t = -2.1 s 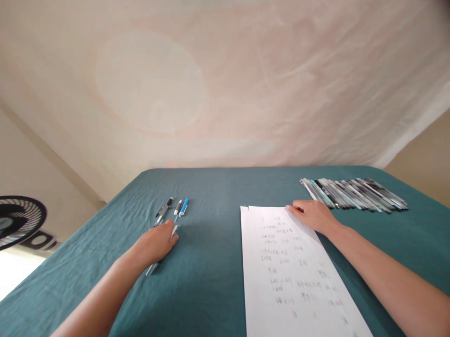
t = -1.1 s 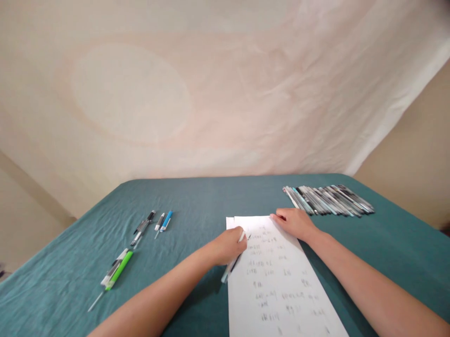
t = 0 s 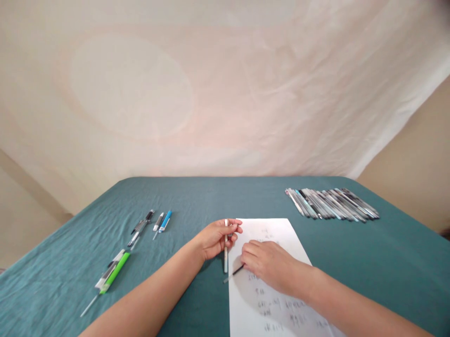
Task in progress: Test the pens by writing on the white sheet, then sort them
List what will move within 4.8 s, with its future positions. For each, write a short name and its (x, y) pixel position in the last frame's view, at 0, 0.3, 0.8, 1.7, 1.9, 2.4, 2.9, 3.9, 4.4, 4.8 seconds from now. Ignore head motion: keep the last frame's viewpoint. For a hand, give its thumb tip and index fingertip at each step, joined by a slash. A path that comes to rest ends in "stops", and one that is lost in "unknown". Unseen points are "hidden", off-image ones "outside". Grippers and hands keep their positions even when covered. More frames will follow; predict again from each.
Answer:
white pen with pale blue end: (226, 246) (229, 251) (226, 254) (228, 242) (228, 239) (226, 235) (227, 238) (224, 236) (229, 243) (232, 242)
black ink refill: (238, 270) (243, 268) (243, 269) (262, 235) (261, 233) (260, 230) (252, 223) (243, 225) (250, 230) hidden
left hand: (239, 228)/(240, 224) (247, 234)/(249, 231) (249, 237)/(249, 236) (243, 239)/(247, 242) (245, 235)/(249, 241) (244, 234)/(250, 234) (244, 227)/(246, 236) (245, 229)/(246, 236) (249, 236)/(252, 244) (252, 236)/(253, 246)
right hand: (247, 264)/(250, 268) (253, 238)/(251, 235) (253, 253)/(253, 250) (278, 236)/(276, 239) (277, 235)/(274, 238) (275, 231)/(274, 235) (259, 229)/(259, 218) (262, 239)/(259, 243) (263, 223)/(259, 223) (258, 229)/(255, 229)

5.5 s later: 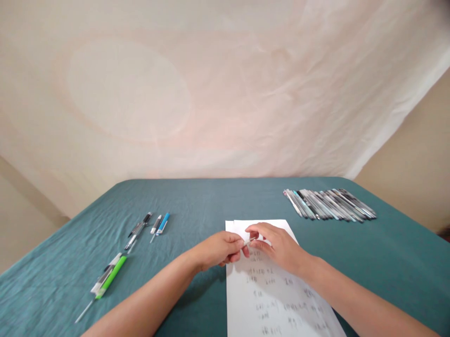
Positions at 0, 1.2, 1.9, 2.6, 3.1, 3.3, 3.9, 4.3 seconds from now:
white pen with pale blue end: (229, 250) (232, 247) (249, 235) (276, 222) (270, 226) stops
translucent pale blue pen cap: (239, 249) (239, 249) (239, 249) (238, 251) (235, 276) stops
left hand: (250, 242)/(248, 258) (247, 245)/(247, 260) (236, 237)/(237, 249) (241, 251)/(240, 246) (236, 281)/(236, 280) stops
right hand: (253, 242)/(250, 240) (256, 244)/(253, 249) (263, 235)/(262, 242) (261, 225)/(257, 227) (256, 232)/(255, 233) stops

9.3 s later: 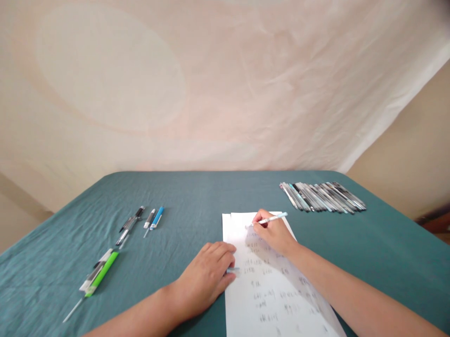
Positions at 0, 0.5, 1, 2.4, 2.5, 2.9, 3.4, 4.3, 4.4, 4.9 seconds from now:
white pen with pale blue end: (269, 220) (269, 220) (269, 220) (275, 217) (277, 216) (262, 227) (250, 242) (252, 251) (253, 251) (251, 246)
translucent pale blue pen cap: (233, 270) (234, 270) (234, 270) (232, 261) (228, 250) (225, 243) (225, 257) (228, 257) (229, 257) (229, 246)
left hand: (234, 275)/(234, 272) (233, 275)/(234, 273) (234, 274)/(234, 272) (231, 265)/(233, 262) (227, 254)/(229, 254) (225, 245)/(227, 247) (233, 256)/(236, 261) (231, 258)/(236, 264) (231, 258)/(237, 265) (222, 244)/(225, 233)
right hand: (257, 226)/(257, 228) (257, 227)/(257, 229) (257, 228)/(257, 229) (259, 222)/(259, 224) (259, 220)/(259, 221) (250, 232)/(249, 234) (242, 252)/(238, 245) (244, 256)/(245, 261) (244, 257)/(245, 262) (255, 249)/(256, 254)

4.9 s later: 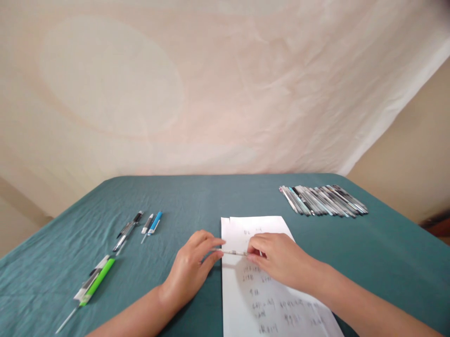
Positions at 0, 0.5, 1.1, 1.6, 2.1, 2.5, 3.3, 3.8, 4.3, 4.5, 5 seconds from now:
white pen with pale blue end: (247, 254) (283, 200) stops
translucent pale blue pen cap: (226, 253) (276, 190) hidden hidden hidden hidden hidden hidden hidden hidden hidden
blue pen barrel: (155, 222) (155, 222) (155, 222) (155, 222) (156, 218) (178, 228) (200, 243) stops
grey and white pen grip section: (148, 224) (148, 224) (148, 224) (148, 224) hidden hidden (189, 246) hidden hidden hidden hidden
thin ballpoint refill: (146, 236) (146, 236) (146, 236) (146, 236) (146, 236) (146, 236) (146, 236) (146, 236) (146, 236) (146, 236) (194, 257)
white sheet with handwriting: (269, 279) (269, 279) (269, 279) (263, 279) (259, 280) stops
left hand: (219, 251)/(223, 239) (222, 269)/(230, 247) (232, 308)/(243, 263) (211, 257)/(217, 237) (160, 221)/(155, 218) (181, 230)/(180, 225) (187, 244)/(195, 234) (193, 237)/(197, 234) (193, 235)/(201, 227) (193, 234)/(196, 236) (198, 238)/(200, 241)
right hand: (253, 256)/(254, 261) (291, 208)/(295, 213) (276, 220)/(276, 214) (272, 222)/(273, 222) (267, 221)/(265, 217) (264, 221)/(266, 222) (262, 219)/(263, 220) stops

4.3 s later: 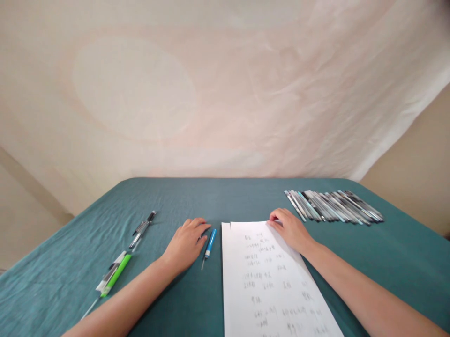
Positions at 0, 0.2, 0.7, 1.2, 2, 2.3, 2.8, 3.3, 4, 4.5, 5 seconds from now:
blue pen barrel: (210, 242) (210, 242) (210, 242) (210, 242) (210, 242) (210, 242) (210, 242) (210, 242) (210, 242) (210, 242) (225, 236)
grey and white pen grip section: hidden hidden hidden hidden (184, 243) (184, 243) (184, 243) (184, 243) (193, 245) (219, 255) (224, 262)
thin ballpoint refill: (205, 256) (205, 256) (205, 257) (210, 239) (256, 236) (243, 246) (242, 252) (244, 264) (252, 249) (244, 253) (240, 264)
left hand: (204, 235)/(211, 227) (204, 234)/(206, 236) (209, 238)/(210, 241) (205, 239)/(205, 244) (229, 250)/(232, 246) (232, 252)/(232, 250) (231, 254)/(233, 254) (234, 268)/(241, 266) (192, 243)/(194, 245) (216, 258)/(218, 260) (223, 264)/(231, 264)
right hand: (271, 222)/(272, 223) (271, 222)/(272, 223) (271, 222)/(272, 223) (272, 223)/(272, 223) (257, 235)/(253, 243) (255, 250)/(244, 248) (252, 254)/(243, 254) (245, 269)/(241, 271) (251, 252)/(247, 253) (249, 254)/(244, 255) (251, 262)/(240, 252)

